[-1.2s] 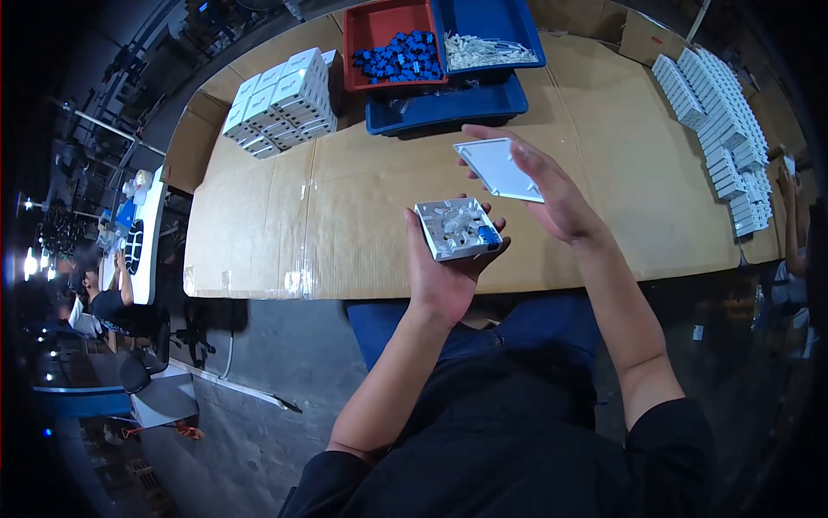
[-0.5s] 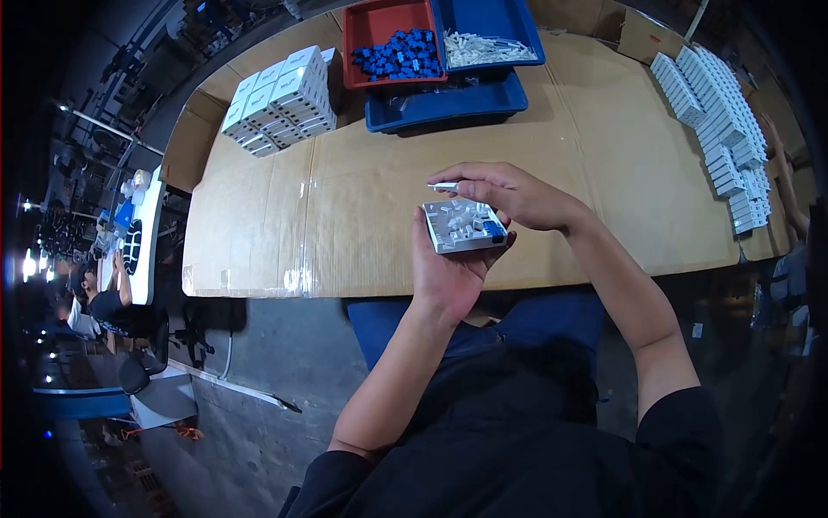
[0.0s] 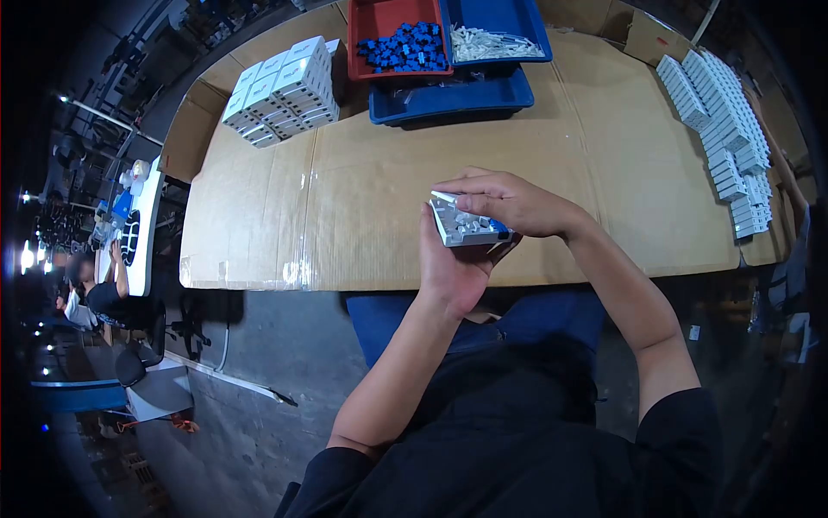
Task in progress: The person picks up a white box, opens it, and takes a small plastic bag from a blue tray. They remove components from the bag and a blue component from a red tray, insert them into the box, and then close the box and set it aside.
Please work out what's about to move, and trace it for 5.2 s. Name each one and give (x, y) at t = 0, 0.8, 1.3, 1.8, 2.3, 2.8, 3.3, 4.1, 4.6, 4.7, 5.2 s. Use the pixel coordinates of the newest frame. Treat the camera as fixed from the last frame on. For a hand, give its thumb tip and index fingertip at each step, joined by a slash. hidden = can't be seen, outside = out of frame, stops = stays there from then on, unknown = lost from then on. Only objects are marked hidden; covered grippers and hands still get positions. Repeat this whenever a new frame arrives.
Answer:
white plastic box: (468, 227) (469, 230) (458, 231) (473, 216) (470, 227) (497, 231) (501, 223) (495, 239) (483, 226) (487, 231) (488, 232)
flat white box lid: (463, 203) (468, 214) (463, 225) (479, 218) (473, 231) (498, 238) (500, 232) (496, 244) (488, 231) stops
left hand: (429, 204)/(475, 188) (437, 198)/(477, 189) (431, 193)/(468, 184) (476, 220)/(475, 200) (476, 238)/(460, 202) (490, 246)/(486, 222) (482, 236)/(466, 202) (493, 254)/(485, 226) (483, 243)/(477, 219) (485, 247)/(484, 223) (438, 211)/(481, 216)
right hand: (457, 205)/(437, 192) (452, 219)/(436, 208) (469, 222)/(447, 174) (490, 233)/(485, 224) (489, 249)/(485, 225) (507, 250)/(508, 223) (510, 245)/(511, 214) (506, 249)/(508, 228) (506, 231)/(508, 191) (500, 242)/(498, 204) (500, 243)/(497, 215)

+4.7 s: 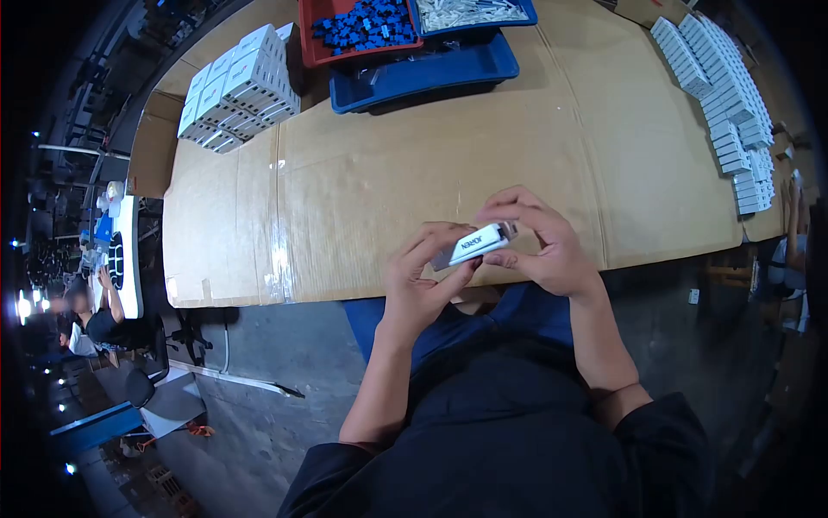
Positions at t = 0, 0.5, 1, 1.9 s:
white plastic box: (474, 245) (474, 244) (456, 194) (638, 150)
left hand: (472, 261)/(468, 233) (414, 226)/(466, 220) (449, 224)/(428, 195) (512, 250)/(510, 226)
right hand: (489, 258)/(484, 213) (489, 256)/(484, 225) (487, 227)/(498, 172) (622, 170)/(660, 140)

